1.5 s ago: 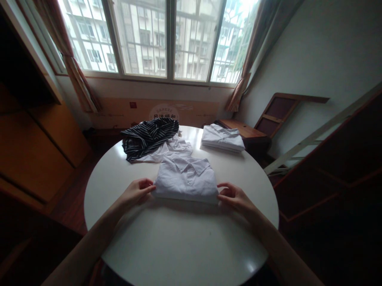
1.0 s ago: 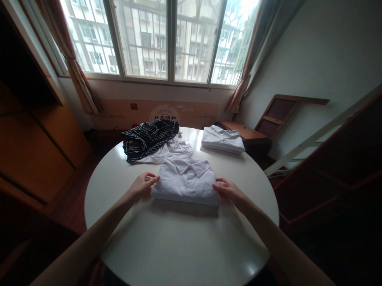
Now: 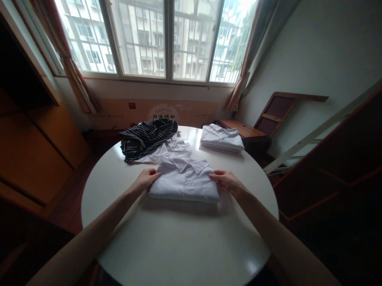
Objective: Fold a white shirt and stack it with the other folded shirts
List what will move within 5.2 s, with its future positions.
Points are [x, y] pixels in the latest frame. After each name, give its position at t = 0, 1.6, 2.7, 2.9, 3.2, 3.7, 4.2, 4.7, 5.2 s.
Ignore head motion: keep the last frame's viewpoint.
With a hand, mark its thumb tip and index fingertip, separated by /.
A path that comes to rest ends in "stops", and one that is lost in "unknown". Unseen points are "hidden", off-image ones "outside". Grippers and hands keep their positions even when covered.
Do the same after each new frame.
folded white collared shirt: [184, 182] [184, 178] [185, 177] [186, 177] [185, 177] [186, 177] [191, 200] stops
left hand: [162, 174]/[160, 177] [163, 159]/[162, 165] [160, 160]/[162, 161] [160, 159]/[162, 161] [161, 158]/[162, 160] [167, 158]/[168, 158] [172, 170]/[170, 176] [173, 170]/[172, 170] [168, 170]/[167, 168]
right hand: [209, 177]/[208, 175] [207, 164]/[210, 165] [207, 165]/[211, 162] [208, 163]/[209, 161] [207, 161]/[208, 162] [206, 159]/[204, 161] [210, 172]/[211, 177] [206, 173]/[208, 174] [206, 172]/[211, 177]

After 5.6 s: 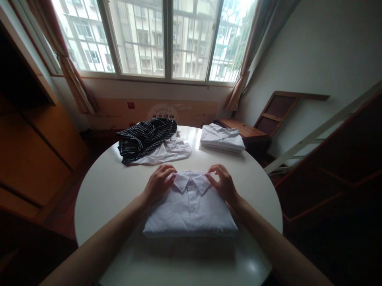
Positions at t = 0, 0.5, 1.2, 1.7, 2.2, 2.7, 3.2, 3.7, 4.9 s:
folded white collared shirt: [190, 205] [190, 207] [200, 183] [198, 184] [202, 183] [204, 179] [201, 183] [201, 185] [200, 186]
left hand: [174, 177]/[177, 173] [177, 184]/[174, 173] [182, 184]/[187, 173] [185, 188]/[187, 176] [174, 178]/[175, 171] [174, 177]/[175, 171] [172, 175]/[170, 169] [171, 184]/[172, 170] [172, 184]/[175, 169]
right hand: [207, 175]/[207, 174] [203, 185]/[203, 177] [218, 172]/[222, 176] [222, 171]/[224, 176] [219, 167]/[228, 156] [194, 199]/[186, 187] [226, 212]/[226, 213] [223, 220]/[225, 220] [225, 228]/[223, 204]

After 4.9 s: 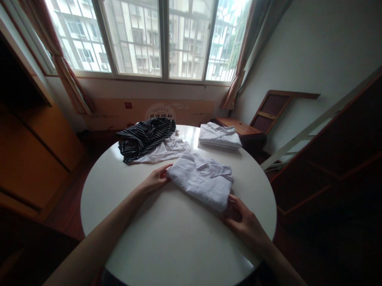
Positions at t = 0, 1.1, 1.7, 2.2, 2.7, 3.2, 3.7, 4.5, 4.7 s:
left hand: [174, 179]/[176, 165] [172, 179]/[174, 166] [172, 179]/[173, 168] [172, 178]/[173, 168] [172, 178]/[173, 167] [172, 178]/[173, 168] [173, 176]/[173, 169] [171, 172]/[172, 170] [171, 171]/[170, 170]
right hand: [224, 216]/[222, 195] [225, 206]/[229, 203] [225, 206]/[226, 201] [225, 207]/[227, 207] [226, 207]/[231, 209] [227, 207]/[232, 209] [229, 206]/[232, 209] [228, 216]/[224, 218] [226, 214]/[223, 214]

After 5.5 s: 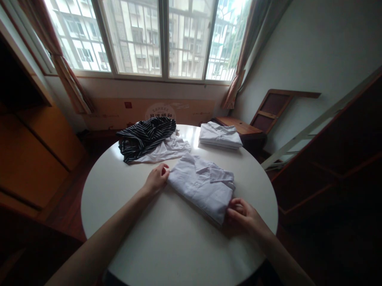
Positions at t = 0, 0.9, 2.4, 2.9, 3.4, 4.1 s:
folded white collared shirt: [201, 188] [199, 179] [231, 130] [222, 125] stops
right hand: [225, 208]/[229, 206] [227, 177]/[220, 177] [244, 133]/[243, 128] [232, 132]/[239, 127] [214, 144]/[217, 136] [213, 150]/[210, 149]

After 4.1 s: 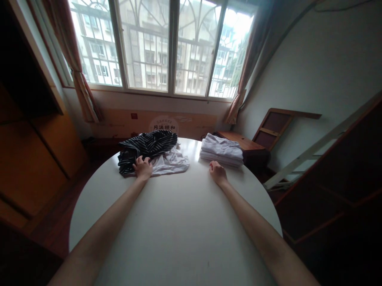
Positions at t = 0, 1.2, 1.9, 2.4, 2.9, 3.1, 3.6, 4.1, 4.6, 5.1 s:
black shirt with white stripes: [146, 149] [158, 160] [166, 163] [189, 169] [194, 181] [202, 186] [199, 195] [199, 206] [193, 218] [199, 209]
left hand: [150, 163]/[150, 160] [196, 187]/[202, 191] [169, 171]/[171, 170] [165, 169]/[166, 171] unknown
right hand: [212, 167]/[209, 166] [198, 181]/[192, 177] [217, 165]/[211, 161] [261, 163]/[257, 161] [213, 168]/[211, 163] [205, 173]/[202, 166] [205, 179]/[203, 178] [201, 180]/[204, 174] [205, 177]/[204, 180] [239, 166]/[229, 169]

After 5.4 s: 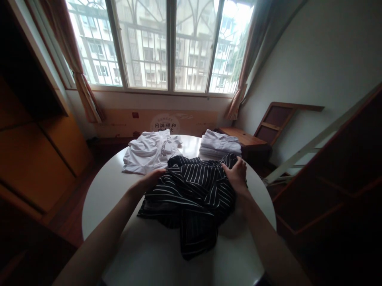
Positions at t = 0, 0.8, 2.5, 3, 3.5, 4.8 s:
black shirt with white stripes: [194, 199] [189, 201] hidden [183, 194] [187, 193] [180, 200]
left hand: [166, 172]/[170, 175] [169, 180]/[168, 162] unknown
right hand: [222, 161]/[233, 157] [202, 183]/[195, 181] unknown

